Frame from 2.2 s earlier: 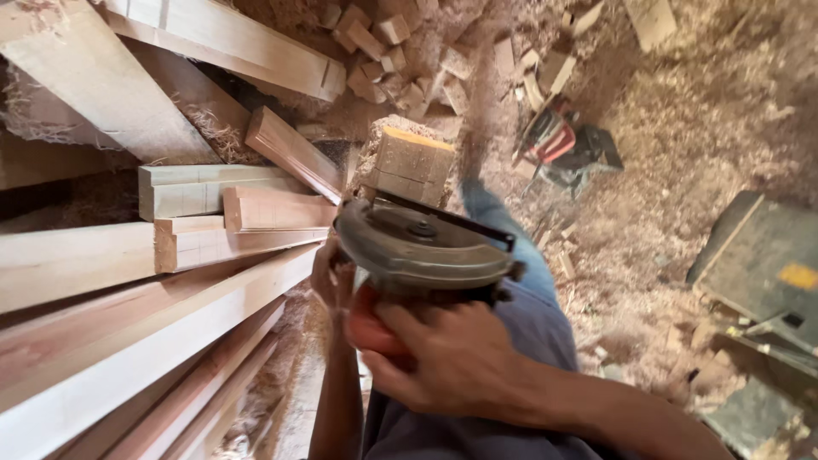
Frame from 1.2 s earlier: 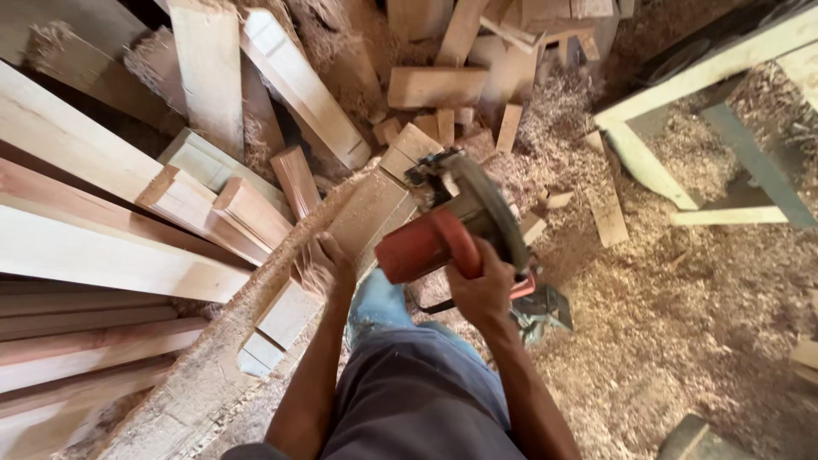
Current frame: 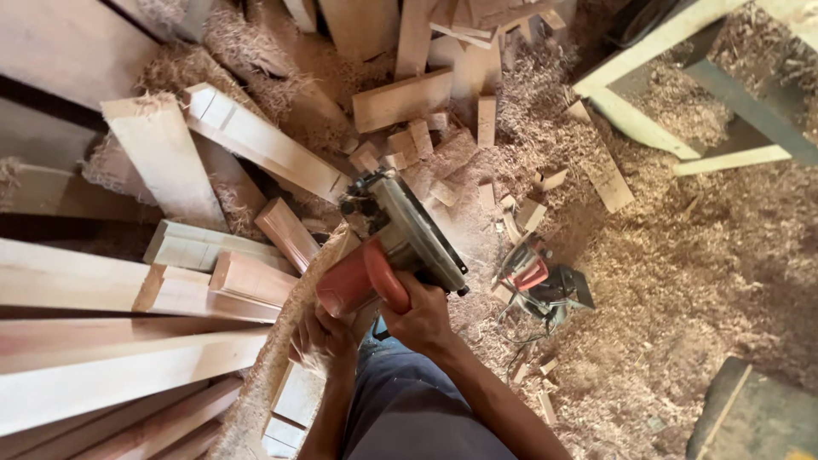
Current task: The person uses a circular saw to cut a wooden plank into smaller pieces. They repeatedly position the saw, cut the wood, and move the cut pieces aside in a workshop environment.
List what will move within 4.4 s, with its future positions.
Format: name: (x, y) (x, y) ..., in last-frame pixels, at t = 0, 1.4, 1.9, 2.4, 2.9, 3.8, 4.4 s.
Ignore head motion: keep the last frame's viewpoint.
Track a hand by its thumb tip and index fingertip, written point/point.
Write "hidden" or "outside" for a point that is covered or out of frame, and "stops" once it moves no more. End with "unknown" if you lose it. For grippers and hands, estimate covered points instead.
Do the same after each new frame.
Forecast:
red and grey circular saw: (394, 249) (409, 283) (413, 285) (384, 293) (376, 288) (332, 294) (515, 231)
pale grooved wooden plank: (320, 351) (293, 343) (315, 354) (314, 369) (315, 375) (314, 373) (320, 332)
left hand: (321, 306)/(314, 304) (264, 337)/(264, 339) (272, 344)/(277, 345) (277, 353)/(292, 357) (282, 355)/(294, 356) (277, 352)/(292, 353) (341, 371)/(285, 337)
right hand: (384, 297)/(386, 274) (440, 318)/(428, 293) (451, 303)/(434, 277) (421, 310)/(415, 299) (415, 307)/(402, 297) (360, 300)/(336, 288) (513, 267)/(492, 230)

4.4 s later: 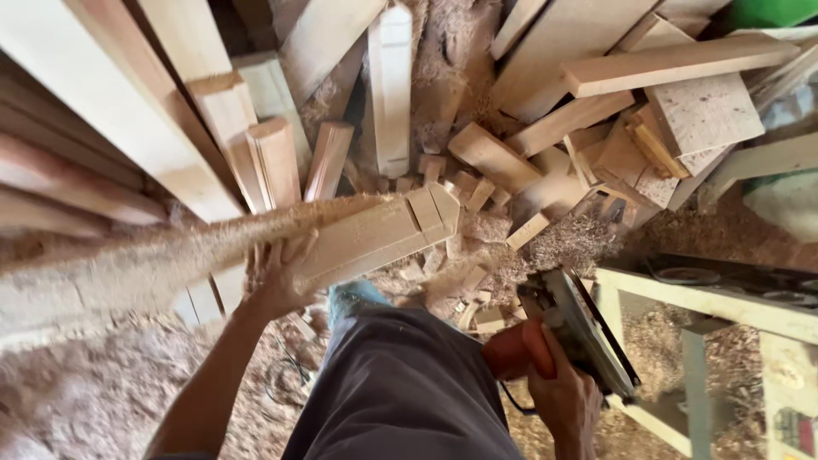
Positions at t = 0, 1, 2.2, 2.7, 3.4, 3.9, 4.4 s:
red and grey circular saw: (562, 342) (562, 344) (549, 345) (533, 322) (539, 313) (546, 337) (501, 284)
pale grooved wooden plank: (326, 253) (408, 67) stops
pinkish wooden plank: (275, 164) (275, 164) (286, 188) (240, 184) (299, 239) (298, 220) (316, 237)
left hand: (327, 300)/(316, 232) (345, 121)/(352, 127) (290, 178)/(268, 153) (235, 187)/(206, 161) (244, 283)/(198, 233) (317, 252)/(304, 183) (333, 262)/(330, 196)
right hand: (533, 363)/(546, 325) (513, 365)/(524, 332) (492, 363)/(500, 319) (491, 359)/(500, 313) (515, 344)/(515, 305) (516, 358)/(526, 326) (470, 323)/(496, 289)

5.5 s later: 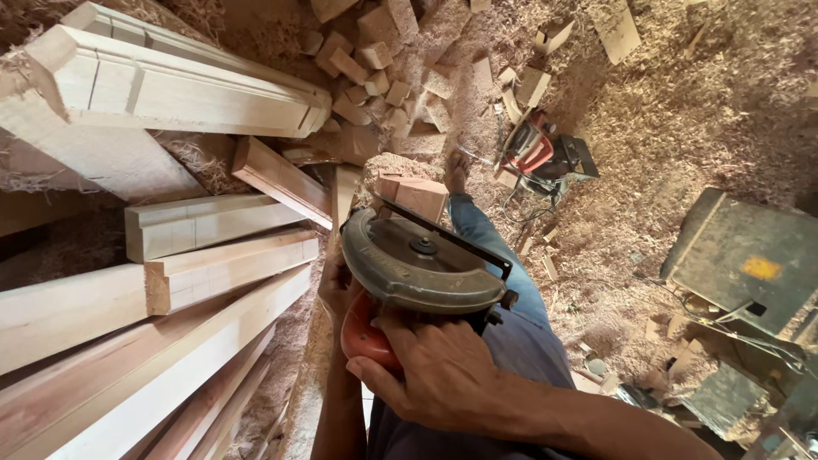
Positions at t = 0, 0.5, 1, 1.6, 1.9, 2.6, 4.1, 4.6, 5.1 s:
red and grey circular saw: (415, 275) (416, 270) (416, 269) (417, 261) (421, 263) (415, 294) (408, 290) (415, 286) (459, 313)
pinkish wooden plank: (409, 204) (412, 201) (415, 203) (423, 197) (418, 197) (412, 206) (410, 208) (413, 203) (377, 312)
left hand: (367, 258)/(358, 252) (366, 258)/(361, 250) (364, 264)/(362, 251) (352, 275)/(365, 252) (363, 257)/(361, 241) (383, 321)/(388, 297) (372, 273)/(367, 268) (365, 268)/(363, 261) (352, 305)/(340, 279)
right hand: (360, 371)/(381, 325) (358, 368)/(383, 321) (350, 362)/(381, 325) (348, 350)/(381, 321) (363, 355)/(388, 321) (355, 395)/(374, 336) (354, 384)/(376, 339) (366, 380)/(382, 330) (434, 416)/(434, 347)

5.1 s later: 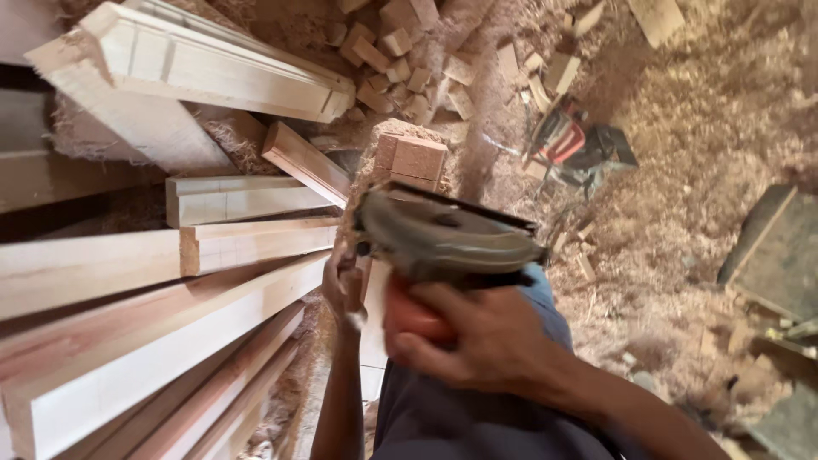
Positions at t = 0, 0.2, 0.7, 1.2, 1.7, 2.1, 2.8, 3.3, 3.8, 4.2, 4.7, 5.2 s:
red and grey circular saw: (438, 252) (536, 238) (557, 196) (455, 174) (444, 159) (429, 146) (392, 109) (459, 133) (452, 147) (433, 149) (413, 149) (394, 139)
pinkish wooden plank: (381, 281) (392, 252) (369, 221) (367, 232) (369, 233) (370, 230) (376, 230) (377, 236) (353, 256) (358, 268) (359, 276) (358, 278)
left hand: (357, 271)/(347, 248) (399, 310)/(353, 282) (387, 257)/(324, 235) (347, 236)/(338, 232) (349, 232)/(340, 230) (355, 237)/(341, 232) (359, 236)/(345, 232) (355, 242)/(344, 238) (331, 241)/(329, 244) (337, 241)/(335, 240) stops
right hand: (407, 345)/(414, 284) (504, 303)/(518, 256) (553, 239)/(563, 202) (462, 206)/(465, 178) (456, 204)/(457, 182) (443, 198)/(445, 175) (408, 151)/(408, 123) (498, 172)/(491, 147) (495, 164)/(477, 142) (476, 163)/(458, 147) (455, 160)/(442, 146) (434, 150)/(422, 137)

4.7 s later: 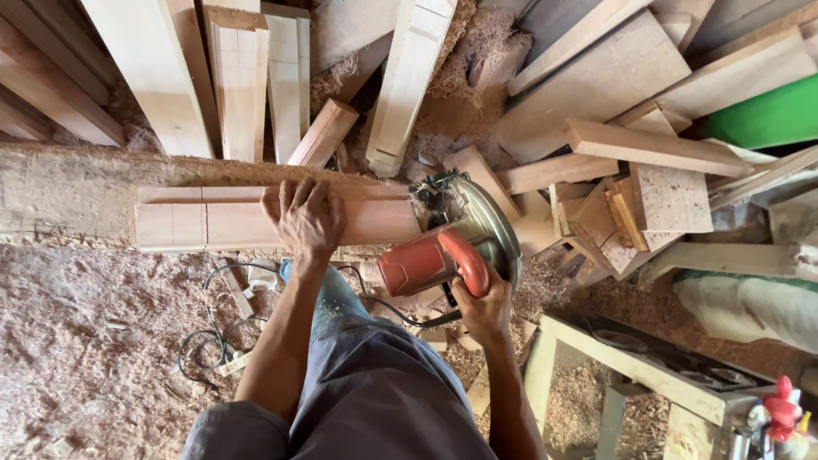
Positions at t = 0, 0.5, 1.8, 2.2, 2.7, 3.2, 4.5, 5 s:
red and grey circular saw: (454, 243) (446, 225) (525, 339) (541, 344) (527, 321) (512, 316) (435, 233) (435, 235)
pinkish wooden plank: (291, 217) (287, 216) (280, 197) (179, 206) (228, 216) (306, 214) (415, 225) (415, 226)
left hand: (332, 191)/(327, 186) (330, 191)/(326, 185) (321, 191)/(266, 142) (255, 199)/(206, 140) (282, 242)/(276, 181) (310, 252)/(316, 179) (341, 235)/(351, 233) (342, 230)/(351, 232)
right hand: (457, 279)/(463, 265) (449, 259)/(454, 246) (499, 369)/(503, 331) (510, 381)/(511, 338) (488, 348)/(496, 314) (479, 341)/(504, 311) (390, 194)/(395, 214) (391, 195)/(397, 213)

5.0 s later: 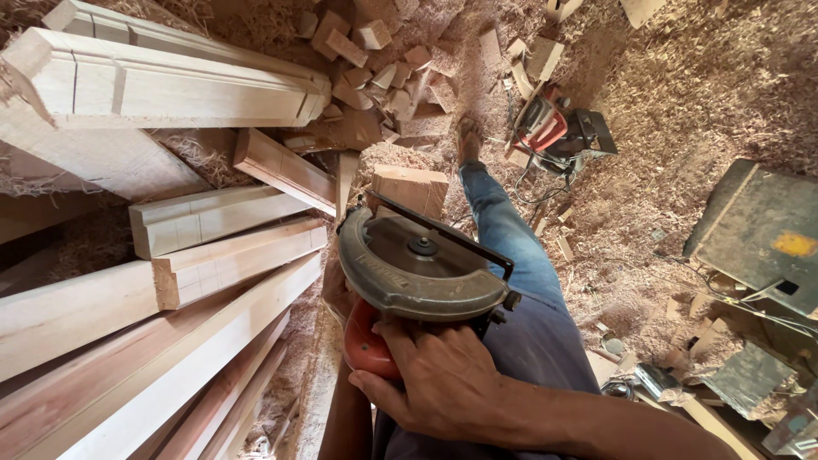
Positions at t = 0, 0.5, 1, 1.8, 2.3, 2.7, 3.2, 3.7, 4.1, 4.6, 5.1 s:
red and grey circular saw: (417, 276) (420, 278) (408, 277) (398, 278) (398, 277) (405, 297) (397, 299) (396, 299) (394, 298) (386, 294) (385, 294)
left hand: (394, 305)/(399, 280) (390, 301)/(397, 277) (374, 298)/(385, 272) (341, 295)/(357, 265) (346, 278)/(357, 257) (365, 276)/(357, 262) (370, 313)/(371, 296) (370, 315)/(373, 297) (367, 315)/(371, 295) (356, 307)/(361, 285) (351, 305)/(356, 280)
right hand: (361, 383)/(383, 327) (364, 387)/(384, 328) (350, 381)/(375, 329) (327, 370)/(366, 332) (336, 375)/(362, 328) (345, 406)/(364, 344) (339, 404)/(364, 350) (340, 399)/(365, 345) (338, 398)/(361, 340) (333, 392)/(357, 341) (325, 388)/(353, 341)

